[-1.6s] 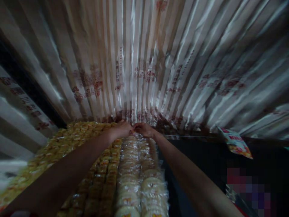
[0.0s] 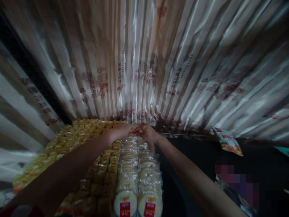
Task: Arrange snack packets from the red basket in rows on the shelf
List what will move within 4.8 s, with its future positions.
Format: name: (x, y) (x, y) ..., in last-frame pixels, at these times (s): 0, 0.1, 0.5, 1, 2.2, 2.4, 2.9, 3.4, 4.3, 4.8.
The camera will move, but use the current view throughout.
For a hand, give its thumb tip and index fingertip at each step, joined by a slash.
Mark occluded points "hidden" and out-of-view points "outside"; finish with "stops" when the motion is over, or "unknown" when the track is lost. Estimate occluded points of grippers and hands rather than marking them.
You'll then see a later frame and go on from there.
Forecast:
right hand: (133, 134)/(132, 135) (133, 135)/(132, 135) (136, 132)/(135, 133) (136, 136)/(134, 136) (137, 139)/(134, 138) (136, 144)/(134, 144) (136, 145)/(135, 145) (135, 148)/(134, 147) (136, 154)/(134, 153) (133, 158)/(131, 155)

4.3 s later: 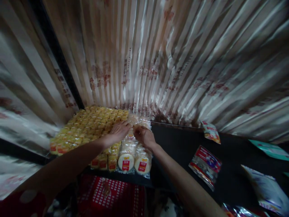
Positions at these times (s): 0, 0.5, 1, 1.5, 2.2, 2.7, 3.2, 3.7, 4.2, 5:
left hand: (129, 130)/(129, 132) (127, 134)/(128, 135) (127, 139)/(127, 138) (126, 137)/(125, 138) (125, 142)/(125, 142) (127, 148)/(125, 147) (126, 147)/(127, 146) (134, 145)/(133, 147) (142, 116)/(142, 117) (143, 118)/(143, 117)
right hand: (136, 133)/(135, 133) (134, 134)/(132, 133) (134, 136)/(133, 136) (133, 137)/(132, 136) (133, 139)/(132, 138) (134, 142)/(134, 141) (131, 149)/(132, 147) (150, 133)/(147, 132) (150, 117)/(149, 118) (148, 120)/(148, 120)

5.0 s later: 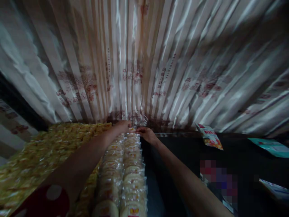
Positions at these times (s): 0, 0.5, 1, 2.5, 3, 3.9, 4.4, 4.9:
right hand: (137, 132)/(136, 133) (138, 129)/(136, 130) (137, 136)/(138, 137) (138, 135)/(139, 137) (142, 137)/(137, 139) (138, 140)/(138, 144) (139, 149)/(141, 151) (141, 146)/(143, 150)

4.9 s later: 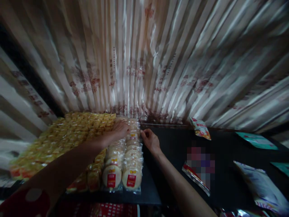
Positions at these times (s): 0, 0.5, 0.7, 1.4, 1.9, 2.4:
left hand: (129, 131)/(127, 133) (129, 131)/(127, 133) (130, 130)/(129, 131) (129, 135)/(128, 137) (131, 140)/(129, 141) (129, 140)/(129, 140)
right hand: (141, 131)/(142, 135) (135, 140)/(134, 140) (136, 137)/(135, 137) (137, 142)/(136, 145) (140, 141)/(141, 142) (140, 145)/(140, 147)

